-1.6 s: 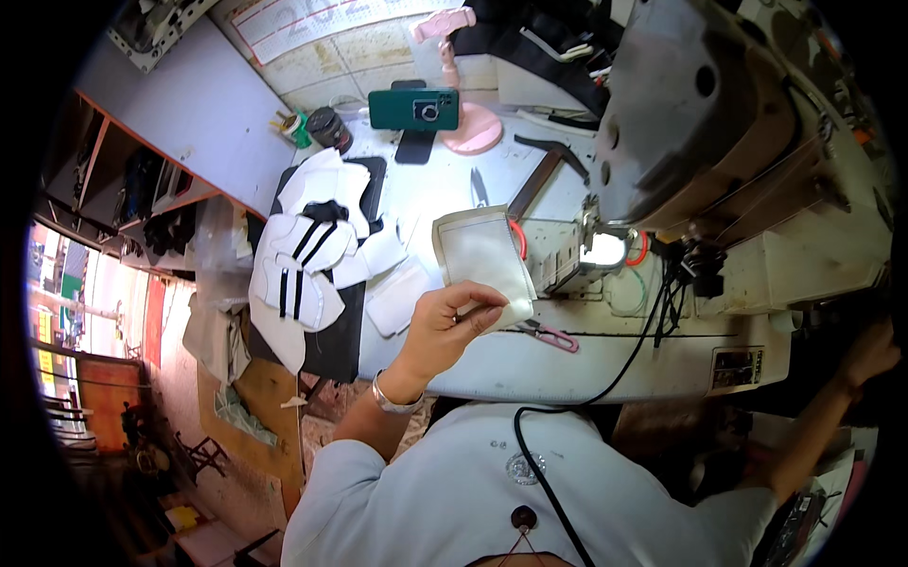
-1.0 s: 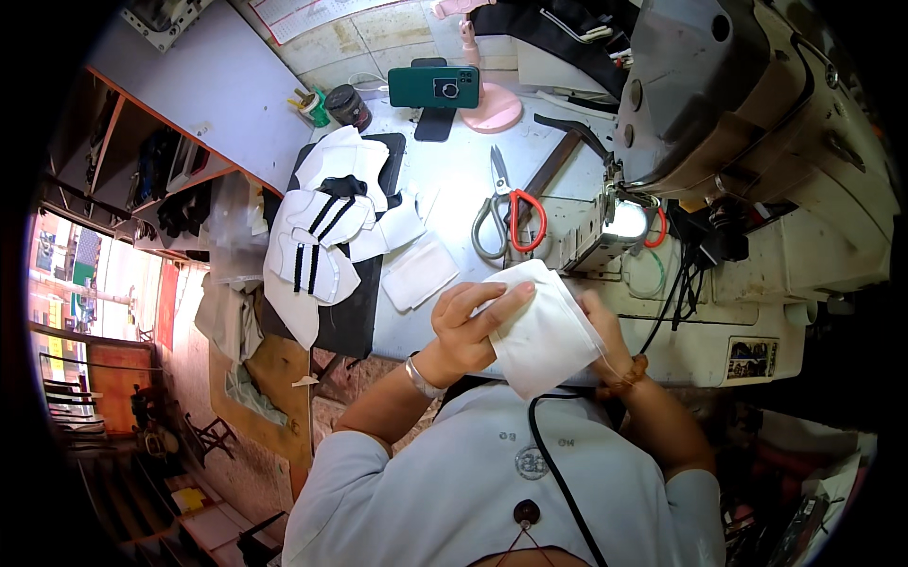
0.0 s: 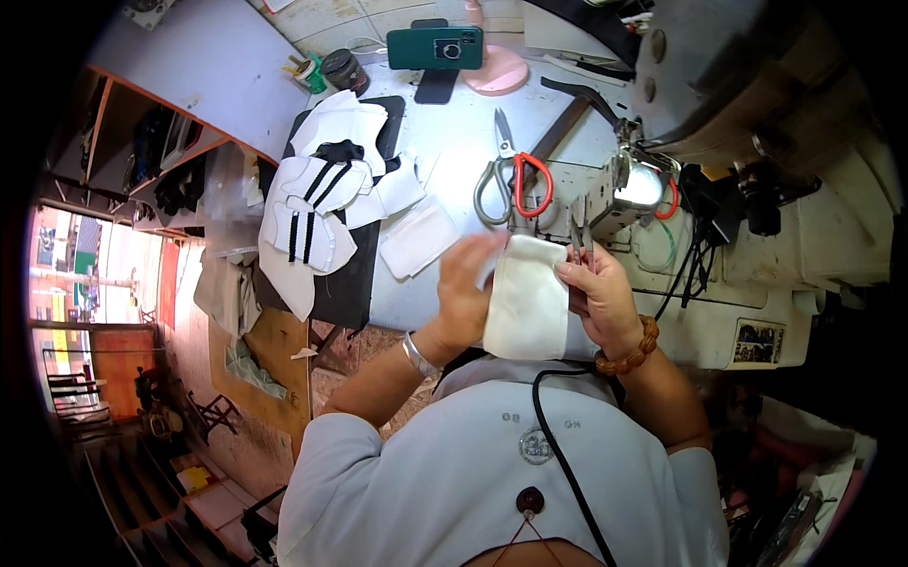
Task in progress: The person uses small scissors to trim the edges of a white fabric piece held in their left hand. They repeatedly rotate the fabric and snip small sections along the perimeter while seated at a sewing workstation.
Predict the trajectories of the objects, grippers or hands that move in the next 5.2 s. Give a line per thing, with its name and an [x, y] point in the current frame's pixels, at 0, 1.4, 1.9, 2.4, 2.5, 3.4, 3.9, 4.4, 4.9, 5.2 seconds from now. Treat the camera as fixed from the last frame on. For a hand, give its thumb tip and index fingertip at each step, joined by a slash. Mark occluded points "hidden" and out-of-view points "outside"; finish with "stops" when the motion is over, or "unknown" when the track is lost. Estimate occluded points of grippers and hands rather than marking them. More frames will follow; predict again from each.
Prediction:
white stitched rectangular fabric piece: [528, 299] [530, 327] [515, 279] [530, 248] [530, 244] [526, 227] [531, 235] [560, 162] [547, 196] [543, 235]
small thread snips: [582, 248] [570, 266] [579, 286] [612, 284] [614, 283] [612, 273] [598, 265] [598, 301] [596, 299] [610, 272]
left hand: [513, 288]/[515, 261] [492, 267]/[514, 269] [524, 295]/[520, 282] [548, 302]/[565, 302] [548, 300]/[568, 300] [539, 298]/[534, 245] [537, 290]/[544, 250] [576, 211]/[570, 165] [560, 259]/[553, 203] [555, 304]/[540, 244]
right hand: [562, 259]/[562, 258] [549, 280]/[538, 283] [559, 282]/[559, 282] [579, 303]/[566, 298] [580, 302]/[568, 297] [580, 288]/[572, 285] [574, 279]/[565, 281] [590, 307]/[597, 299] [583, 299]/[598, 295] [582, 280]/[580, 280]

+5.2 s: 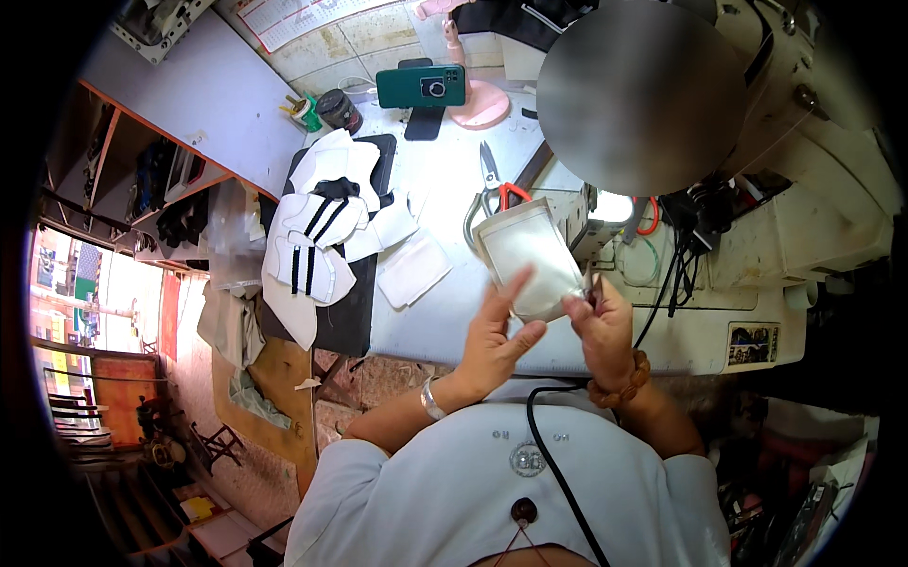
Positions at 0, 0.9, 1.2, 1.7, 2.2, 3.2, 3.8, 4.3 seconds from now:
white stitched rectangular fabric piece: [529, 258] [538, 353] [543, 350] [545, 348] [542, 346] stops
small thread snips: [592, 288] [615, 300] [593, 303] [575, 306] [573, 305] stops
left hand: [541, 321]/[526, 267] [513, 316]/[493, 334] [533, 326]/[523, 321] [546, 304]/[544, 317] [547, 317]/[550, 310] stops
right hand: [566, 297]/[566, 298] [584, 321]/[585, 321] [570, 321]/[571, 318] [577, 324]/[586, 288] [575, 322]/[585, 287] stops

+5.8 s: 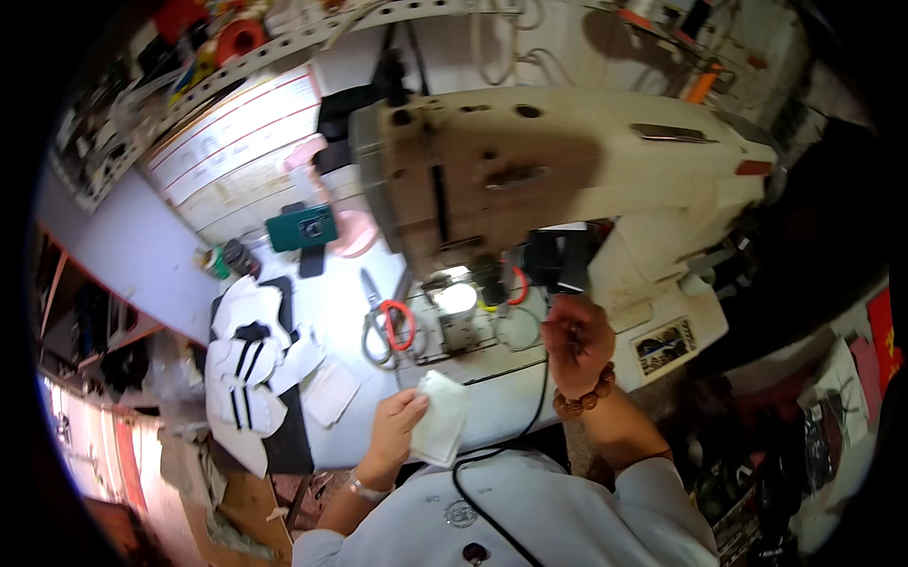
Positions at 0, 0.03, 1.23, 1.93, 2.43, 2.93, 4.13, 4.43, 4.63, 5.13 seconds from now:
white stitched rectangular fabric piece: [440, 418] [442, 417] [429, 429] [414, 442] [437, 435] [437, 428] stops
small thread snips: [576, 337] [572, 337] [465, 366] [468, 366] [474, 368] [448, 387] [444, 375] stops
left hand: [423, 397]/[436, 401] [426, 395]/[438, 399] [424, 411]/[410, 425] [375, 428]/[360, 436] [446, 413]/[437, 410] [425, 398]/[435, 393] [425, 397]/[435, 391] [422, 395]/[433, 390] [422, 395]/[432, 390] [427, 402]/[436, 394]
right hand: [530, 324]/[548, 303] [521, 328]/[545, 302] [447, 392]/[447, 389] [454, 395]/[452, 394] [458, 393]/[456, 389] [457, 397]/[450, 371] [446, 387]/[443, 371] stops

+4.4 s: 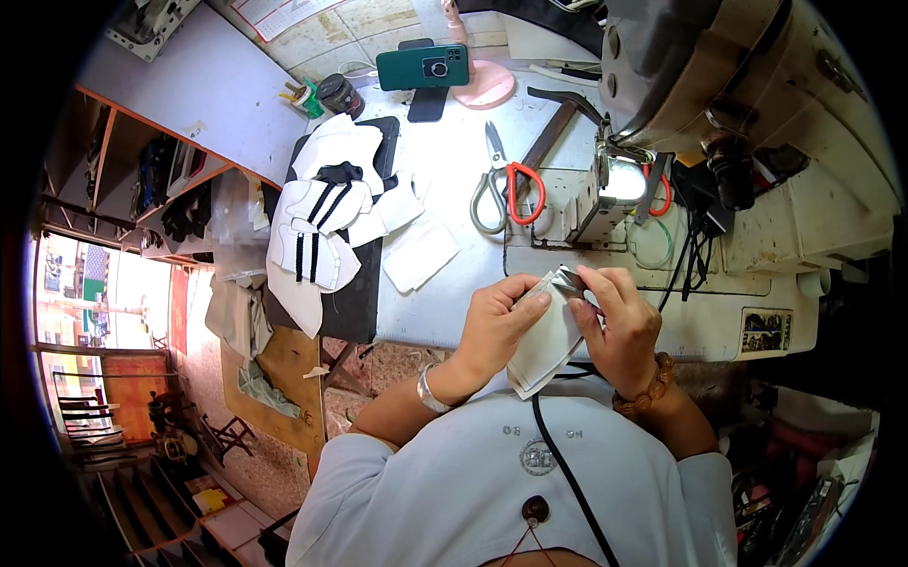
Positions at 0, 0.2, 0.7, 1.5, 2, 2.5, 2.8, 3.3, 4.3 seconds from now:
white stitched rectangular fabric piece: [545, 335] [545, 334] [544, 335] [543, 335] [549, 341] [544, 316] [538, 318] [527, 319] [528, 319]
small thread snips: [572, 283] [572, 284] [571, 283] [568, 287] [594, 268] [613, 275] [603, 277] [565, 282] [562, 284]
left hand: [545, 294]/[556, 290] [544, 294]/[555, 290] [547, 304]/[558, 297] [542, 300]/[551, 285] [550, 309]/[563, 302] [516, 307]/[518, 291] [519, 305]/[538, 290] [517, 300]/[540, 278] [516, 302]/[538, 286]
right hand: [578, 301]/[585, 270] [578, 302]/[586, 270] [572, 296]/[574, 270] [576, 304]/[581, 272] [586, 281]/[579, 255] [583, 289]/[587, 267] [584, 284]/[595, 254] [570, 301]/[575, 266] [567, 299]/[572, 265]

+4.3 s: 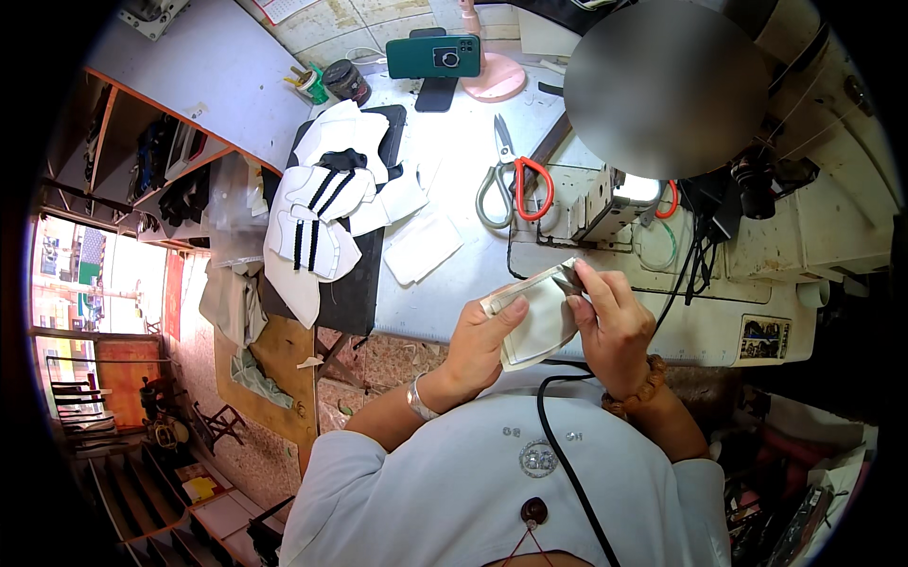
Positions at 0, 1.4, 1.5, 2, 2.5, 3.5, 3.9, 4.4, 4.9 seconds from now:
white stitched rectangular fabric piece: [533, 316] [527, 318] [528, 318] [530, 317] [541, 333] [532, 329] stops
small thread snips: [570, 282] [551, 291] [551, 291] [549, 292] [571, 268] [543, 301] [544, 302] [545, 307] [537, 312]
left hand: [523, 299]/[544, 283] [514, 303]/[529, 284] [515, 303]/[529, 283] [522, 311]/[532, 288] [530, 324]/[541, 307] unknown
right hand: [574, 298]/[582, 264] [553, 308]/[559, 275] [554, 308]/[559, 275] [551, 306]/[557, 275] [562, 285]/[561, 270] [548, 316]/[552, 283] [543, 316]/[549, 286] [550, 317]/[553, 293] [546, 329]/[547, 297]

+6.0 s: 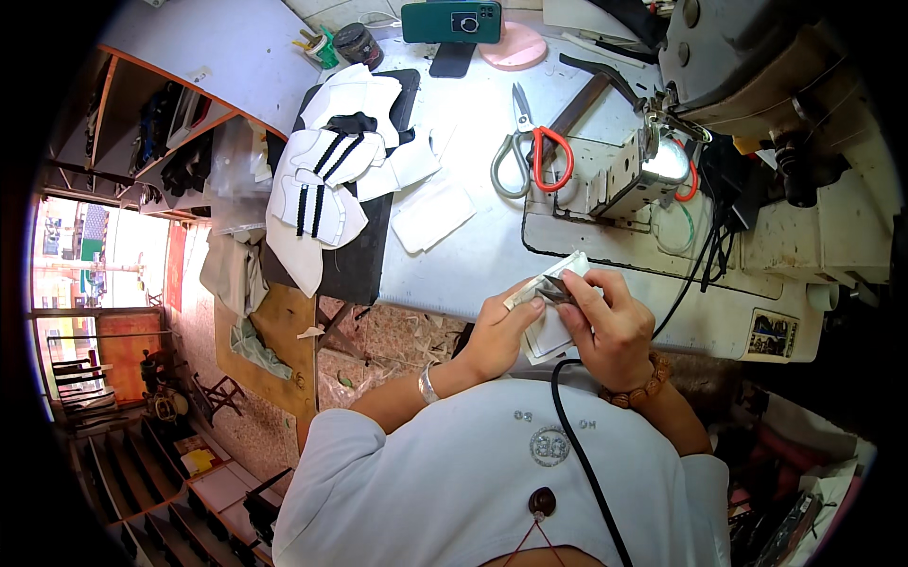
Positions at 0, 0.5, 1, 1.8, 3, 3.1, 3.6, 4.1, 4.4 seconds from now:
white stitched rectangular fabric piece: [548, 309] [548, 304] [546, 306] [544, 306] [547, 276] [541, 276] [535, 281] [542, 277] [517, 265]
small thread snips: [556, 291] [556, 284] [553, 292] [546, 290] [599, 263] [551, 265] [542, 258] [590, 238] [537, 281]
left hand: [538, 302]/[558, 285] [540, 298]/[557, 284] [536, 303]/[556, 283] [539, 309]/[558, 291] [529, 274]/[540, 258] [529, 275]/[541, 256] [529, 280]/[544, 259] [518, 269]/[529, 254] [505, 276]/[496, 249]
right hand: [564, 306]/[570, 277] [561, 299]/[566, 270] [561, 305]/[563, 274] [551, 304]/[555, 274] [582, 277]/[591, 240] [558, 283]/[565, 244] [543, 275]/[546, 239] [588, 236]/[575, 219] [531, 293]/[535, 268]

